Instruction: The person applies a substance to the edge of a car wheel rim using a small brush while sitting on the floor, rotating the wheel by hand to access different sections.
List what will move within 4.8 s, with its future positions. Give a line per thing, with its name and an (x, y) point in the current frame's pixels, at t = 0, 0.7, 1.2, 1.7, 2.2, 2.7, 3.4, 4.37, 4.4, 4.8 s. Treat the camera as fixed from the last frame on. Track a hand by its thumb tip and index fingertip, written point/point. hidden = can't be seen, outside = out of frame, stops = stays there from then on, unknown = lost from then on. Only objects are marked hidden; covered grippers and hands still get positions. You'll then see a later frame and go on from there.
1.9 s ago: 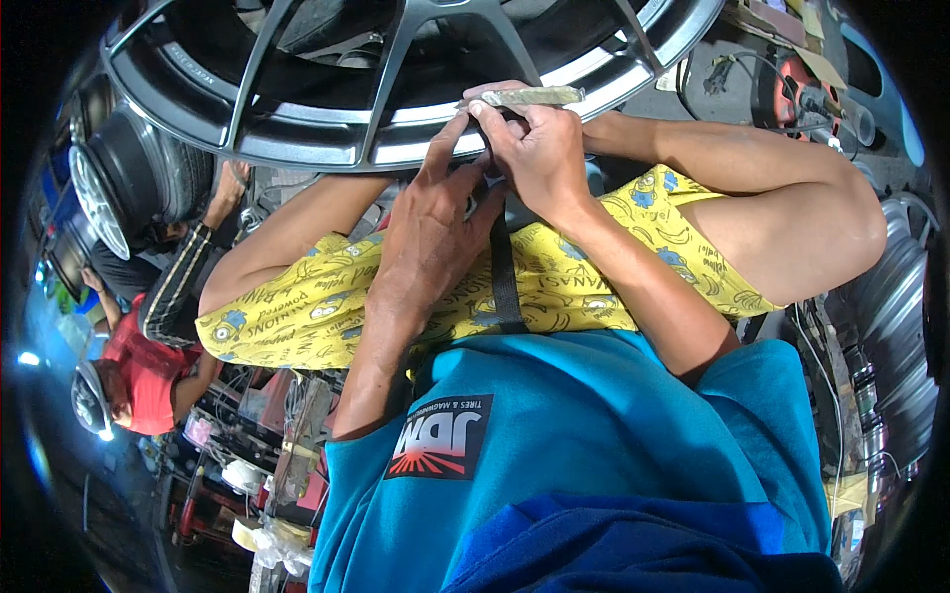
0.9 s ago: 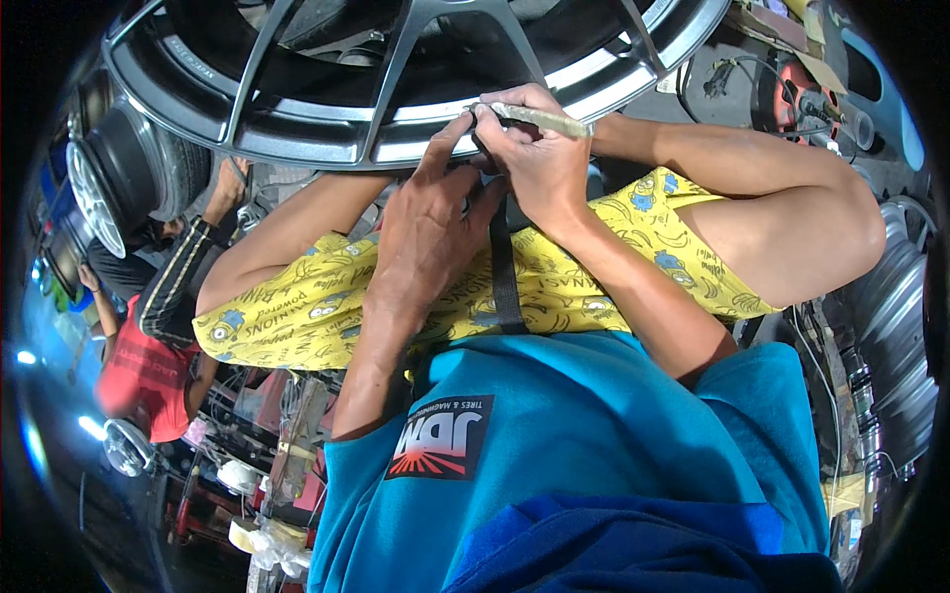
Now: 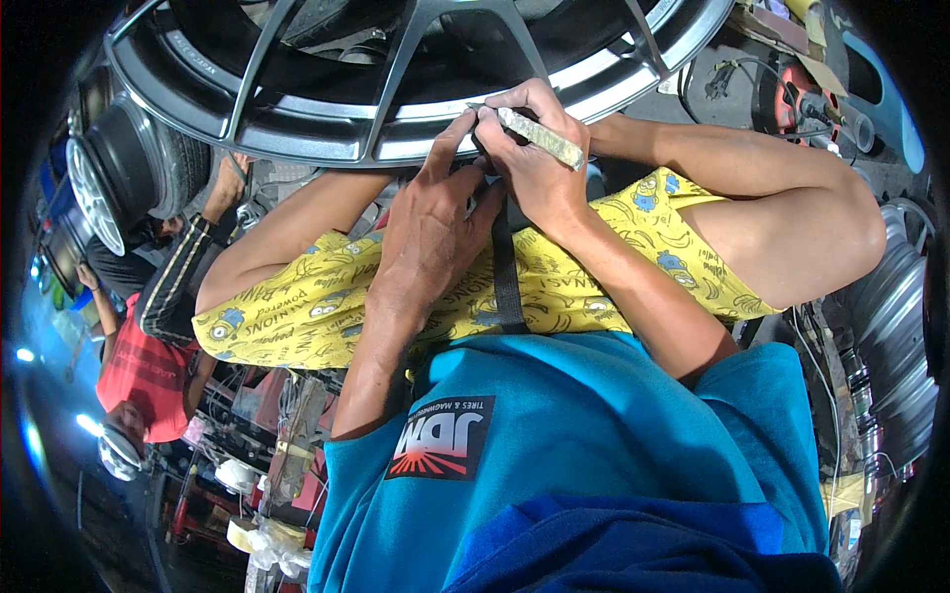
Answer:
small hand tool with tape-wrapped handle: (537, 135) (535, 139) (536, 138) (536, 138) (537, 137) (537, 137) (541, 116) (536, 106) stops
left hand: (493, 192)/(488, 172) (493, 191)/(486, 176) (493, 194)/(487, 176) (496, 194)/(487, 178) (495, 194)/(486, 175) (484, 176)/(468, 167) (496, 188)/(480, 180) stops
right hand: (484, 117)/(499, 114) (486, 116)/(499, 114) (486, 118)/(501, 114) (485, 118)/(500, 116) (486, 121)/(500, 115) (489, 118)/(489, 104) (488, 112)/(484, 105) stops

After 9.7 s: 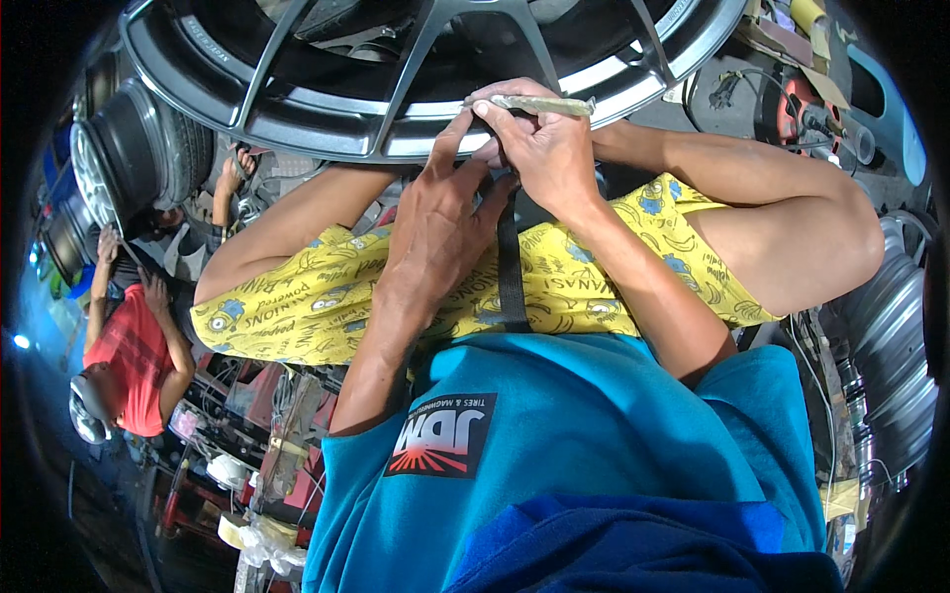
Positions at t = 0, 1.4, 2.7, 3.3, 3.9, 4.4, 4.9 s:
left hand: (506, 185)/(494, 162) (500, 184)/(488, 168) (503, 186)/(481, 186) (499, 185)/(480, 181) (498, 183)/(481, 178) (497, 182)/(476, 181) (495, 177)/(476, 172)

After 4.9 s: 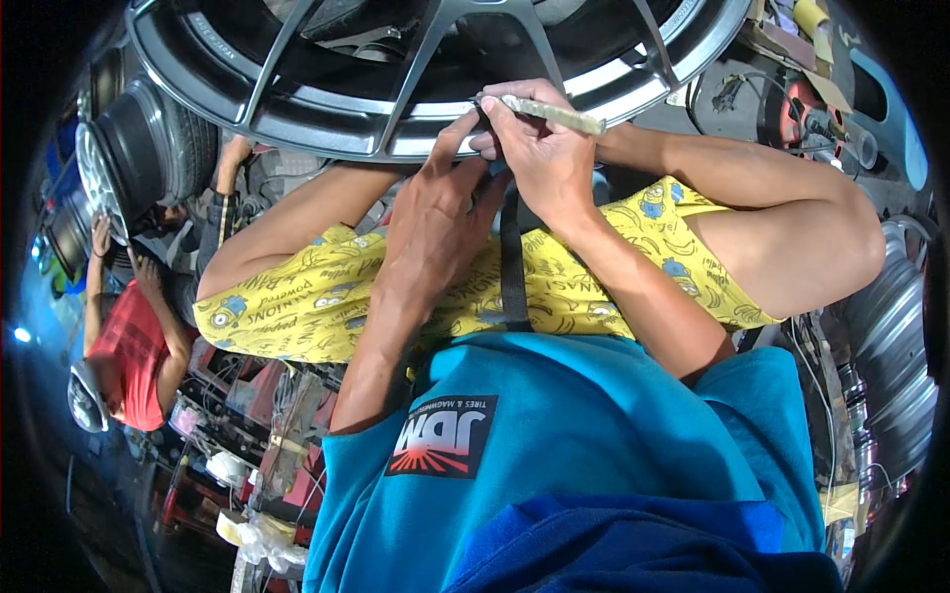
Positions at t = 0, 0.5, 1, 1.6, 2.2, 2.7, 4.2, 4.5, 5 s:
small hand tool with tape-wrapped handle: (549, 113) (544, 116) (540, 117) (550, 114) (540, 112) (537, 113) (538, 104) (538, 101) (539, 87)

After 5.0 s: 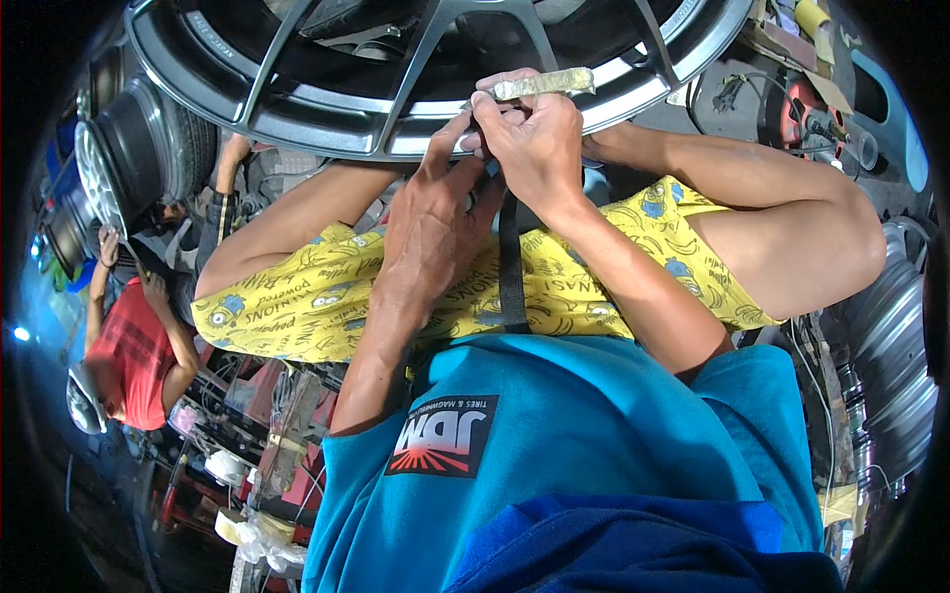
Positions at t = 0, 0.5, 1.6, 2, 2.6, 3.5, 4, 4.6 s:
left hand: (493, 184)/(480, 168) (499, 185)/(478, 177) (490, 185)/(475, 176) (486, 185)/(476, 170) (478, 168)/(460, 164) (492, 179)/(482, 167) stops

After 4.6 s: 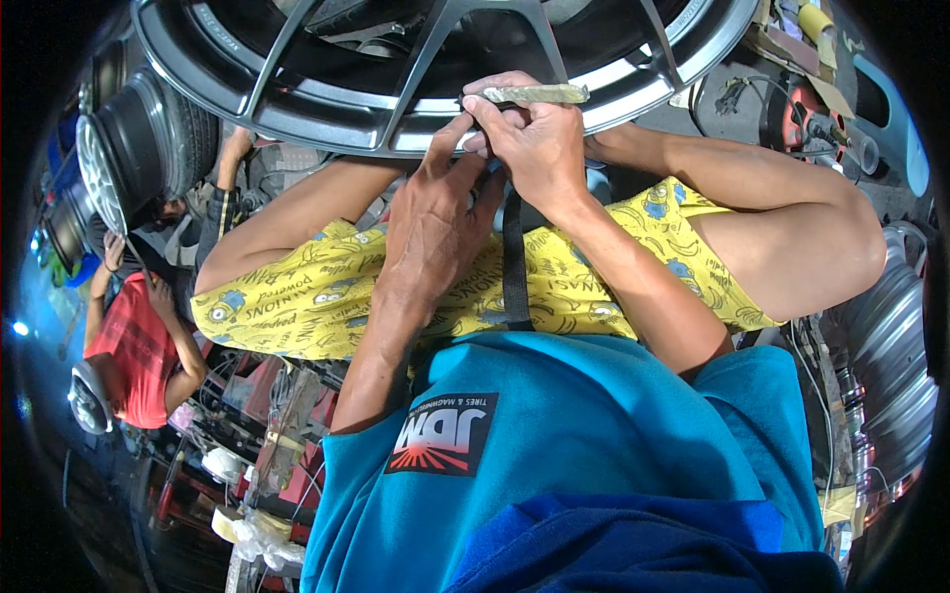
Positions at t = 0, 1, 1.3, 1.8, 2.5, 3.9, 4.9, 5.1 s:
small hand tool with tape-wrapped handle: (531, 93) (585, 116) (614, 130) (564, 127) (550, 108) stops
left hand: (495, 180)/(483, 160) (487, 171)/(465, 171) (530, 181)/(503, 183) (497, 178)/(478, 175) (505, 185)/(493, 169) (508, 185)/(496, 165) (505, 187)/(492, 179) (506, 185)/(494, 175)
right hand: (469, 102)/(469, 95) (509, 107)/(501, 101) (547, 111)/(553, 103) (512, 115)/(507, 107) (503, 103)/(500, 93) stops

